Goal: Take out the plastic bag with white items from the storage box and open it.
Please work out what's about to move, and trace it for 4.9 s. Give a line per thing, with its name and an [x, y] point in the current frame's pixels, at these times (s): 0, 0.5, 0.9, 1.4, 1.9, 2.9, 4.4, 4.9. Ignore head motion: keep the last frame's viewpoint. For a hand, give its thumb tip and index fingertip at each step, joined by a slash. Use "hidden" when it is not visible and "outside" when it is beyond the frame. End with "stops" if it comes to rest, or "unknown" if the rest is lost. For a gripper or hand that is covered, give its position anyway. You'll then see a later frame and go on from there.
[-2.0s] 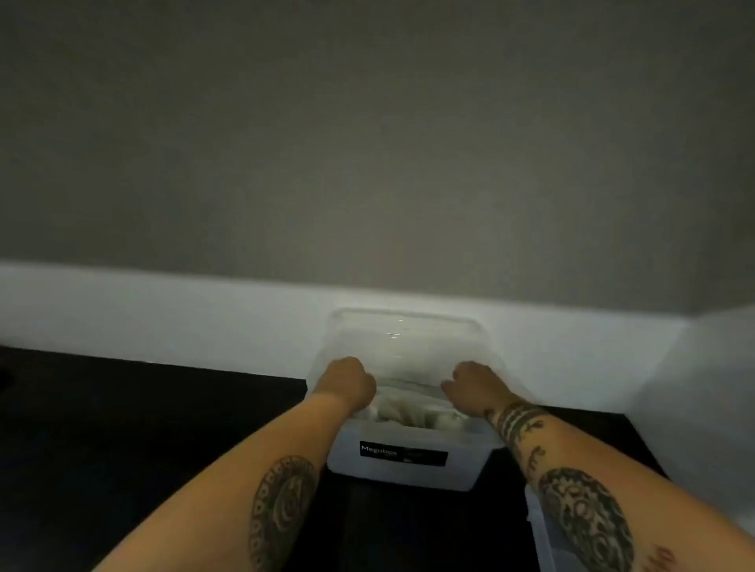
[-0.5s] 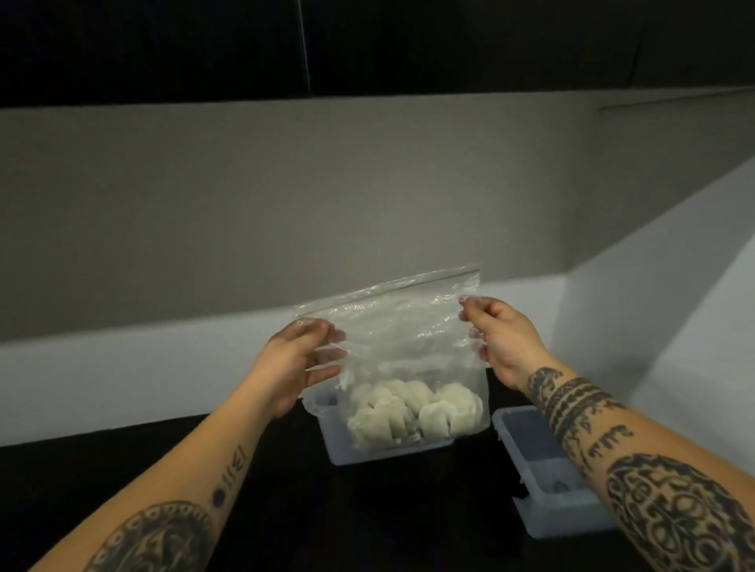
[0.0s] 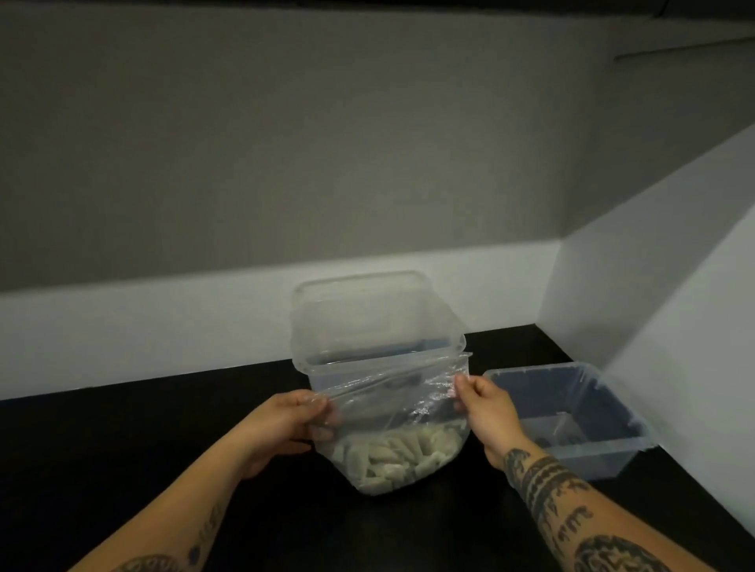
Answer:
clear zip bag of white tea bags: [392, 430] [410, 426] [429, 417] [446, 438] [424, 453] [426, 473] [397, 471] [399, 466]
left hand: [325, 401]/[337, 410] [439, 358]/[442, 364] [442, 354]/[440, 370] [448, 381]/[466, 384] [451, 376]/[458, 394] [434, 407]/[426, 414] [348, 451]/[343, 464] [360, 422]/[377, 431]
right hand: [458, 376]/[449, 385] [459, 360]/[451, 367] [463, 346]/[468, 349] [466, 375]/[458, 385] [462, 382]/[456, 389] [463, 436]/[452, 436] [446, 443]/[429, 445] [464, 445]/[443, 452]

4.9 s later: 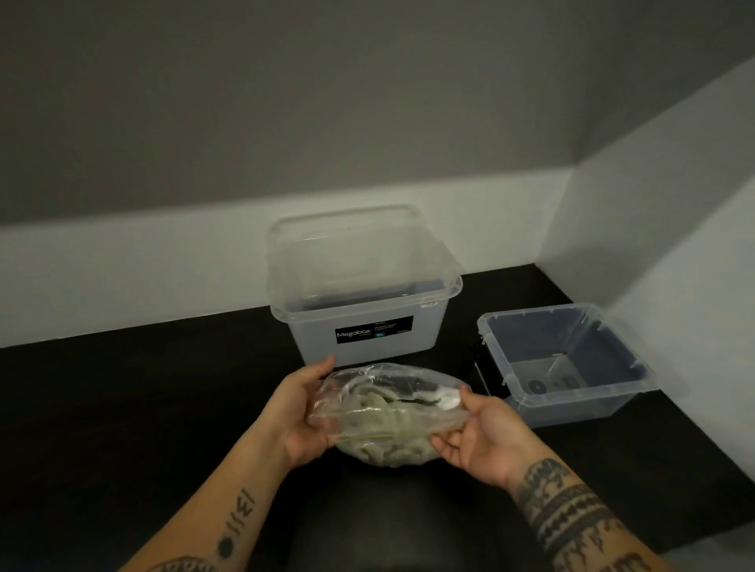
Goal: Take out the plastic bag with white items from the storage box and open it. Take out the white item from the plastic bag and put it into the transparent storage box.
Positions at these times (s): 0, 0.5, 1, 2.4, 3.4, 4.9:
clear zip bag of white tea bags: [388, 416] [393, 418] [395, 418] [406, 409] stops
white tea bag: hidden hidden hidden [437, 382] [518, 344] [494, 354]
white tea bag: hidden hidden hidden [418, 357] [471, 331] [473, 336]
left hand: [345, 372]/[363, 381] [345, 372]/[340, 380] [387, 445]/[380, 378] [421, 360]/[426, 356] [493, 331]/[479, 330] [492, 331]/[483, 338]
right hand: [458, 393]/[435, 400] [431, 383]/[441, 390] [408, 436]/[389, 370] [435, 366]/[435, 353] [509, 350]/[508, 349] [490, 351]/[503, 362]

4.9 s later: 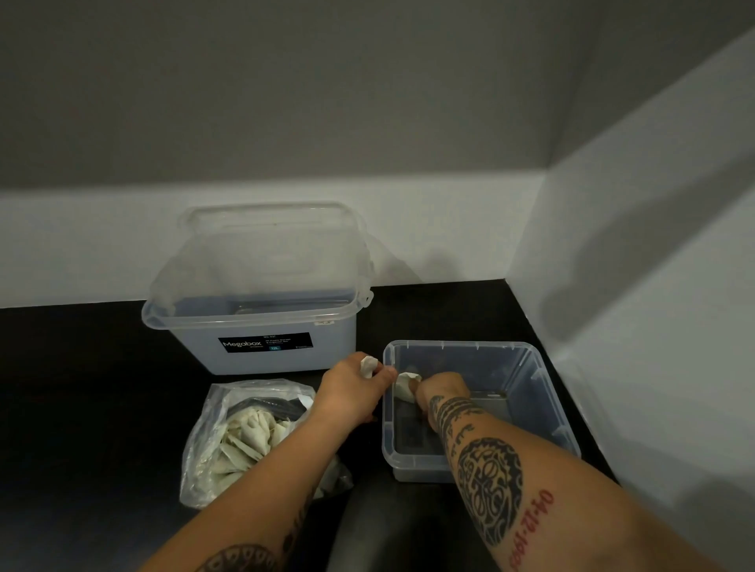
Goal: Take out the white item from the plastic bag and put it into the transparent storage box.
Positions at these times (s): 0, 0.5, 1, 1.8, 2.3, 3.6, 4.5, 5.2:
clear zip bag of white tea bags: [251, 442] [251, 442] [251, 442] [251, 442] [251, 442] [232, 465] [172, 496] [172, 496]
white tea bag: [369, 367] [374, 368] [369, 350] [429, 364] [408, 391] hidden hidden hidden
bunch of white tea bags: hidden hidden hidden hidden hidden hidden [240, 411] [195, 400]
left hand: [391, 365]/[383, 370] [398, 366]/[388, 373] [388, 358]/[379, 343] [397, 346]/[392, 333] [392, 362]/[386, 357] [225, 396]/[234, 399] [221, 377]/[270, 406] [207, 415]/[226, 389]
right hand: [410, 381]/[426, 395] [417, 388]/[435, 402] [432, 410]/[435, 404] [436, 363]/[435, 367] [412, 393]/[418, 393] [266, 438]/[277, 432] [254, 398]/[259, 383] [239, 463]/[248, 447]

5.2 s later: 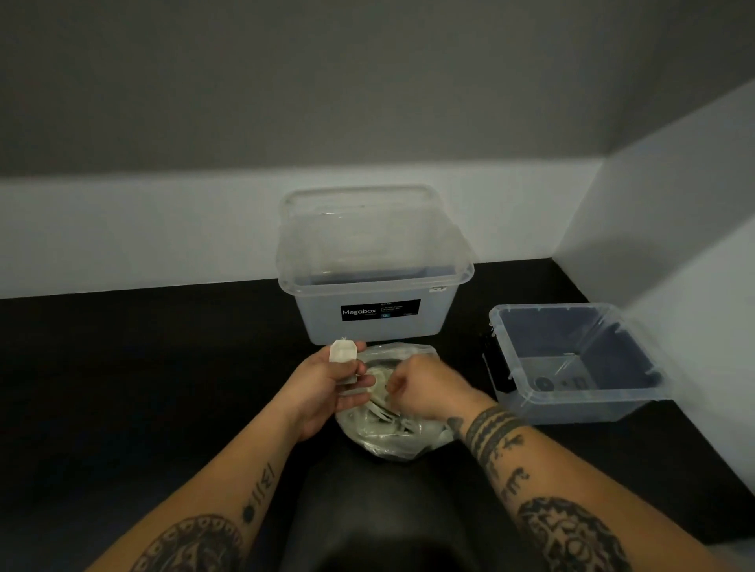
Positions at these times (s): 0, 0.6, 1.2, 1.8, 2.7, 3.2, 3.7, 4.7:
bunch of white tea bags: [343, 355] [353, 345] [381, 342] [346, 350] [368, 345] [365, 347] [342, 340] [394, 338]
left hand: [358, 367]/[366, 345] [362, 335]/[375, 336] [401, 340]/[407, 336] [364, 348]/[369, 342] [386, 341]/[392, 334] [373, 327]/[395, 329] [356, 324]/[355, 316] [419, 319]/[417, 322]
right hand: [388, 407]/[389, 395] [407, 358]/[399, 358] [390, 357]/[392, 346] [405, 395]/[409, 382] [405, 329]/[407, 320] [384, 335]/[382, 320] [395, 345]/[396, 333] [422, 325]/[421, 322]

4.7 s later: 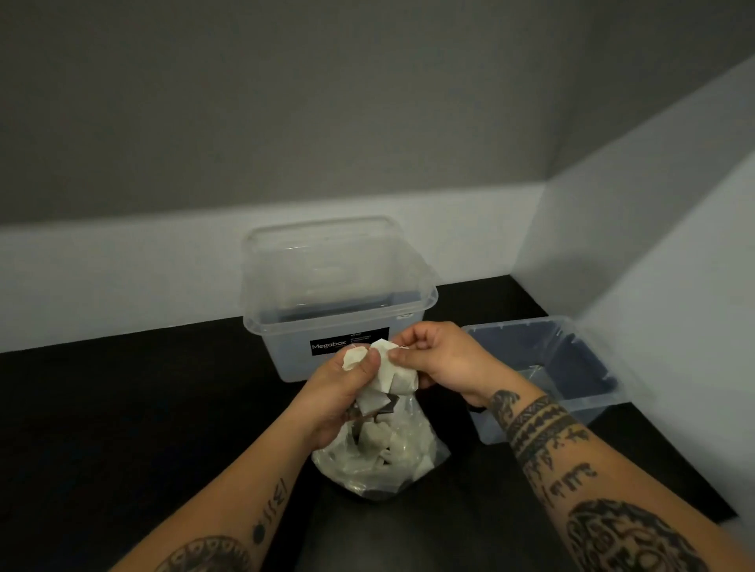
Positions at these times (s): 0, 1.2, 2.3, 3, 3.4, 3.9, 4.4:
bunch of white tea bags: [363, 372] [449, 355] [482, 332] [484, 332] [448, 355] [446, 357] [475, 327]
white tea bag: [396, 368] [503, 370] [505, 366] [505, 366] [505, 366] hidden hidden
white tea bag: hidden hidden hidden [513, 313] [496, 383] [478, 384] [506, 376]
left hand: [387, 351]/[385, 352] [461, 343]/[455, 343] [505, 331]/[491, 322] [512, 321]/[498, 321] [465, 341]/[459, 344] [464, 340]/[458, 344] [489, 330]/[484, 311]
right hand: [389, 356]/[389, 353] [495, 372]/[492, 367] [509, 312]/[499, 324] [510, 314]/[505, 312] [492, 380]/[490, 377] [481, 386]/[485, 380] [511, 323]/[504, 329]

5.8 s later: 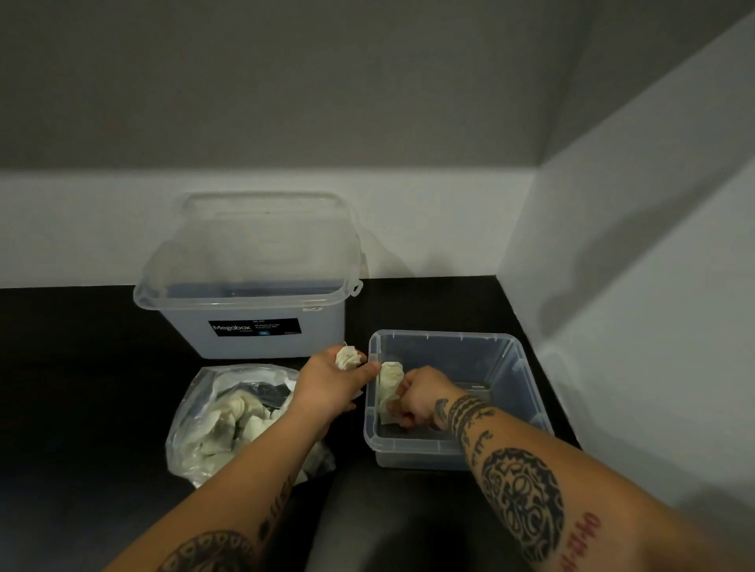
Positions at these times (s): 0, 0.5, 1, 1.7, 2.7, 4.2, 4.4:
bunch of white tea bags: [348, 360] [343, 353] [373, 329] [347, 341] [358, 344] [349, 357] [350, 358]
white tea bag: hidden hidden [403, 341] [409, 391] [391, 413] hidden hidden
left hand: [378, 361]/[367, 361] [369, 347]/[360, 344] [400, 343]/[392, 318] [371, 340]/[362, 328] [362, 348]/[369, 323] [381, 358]/[364, 356] [379, 360]/[364, 357]
right hand: [397, 409]/[400, 402] [389, 407]/[401, 396] [409, 324]/[404, 320] [412, 392]/[413, 383] [414, 398]/[419, 394] [398, 428]/[399, 416] [393, 418]/[392, 404]

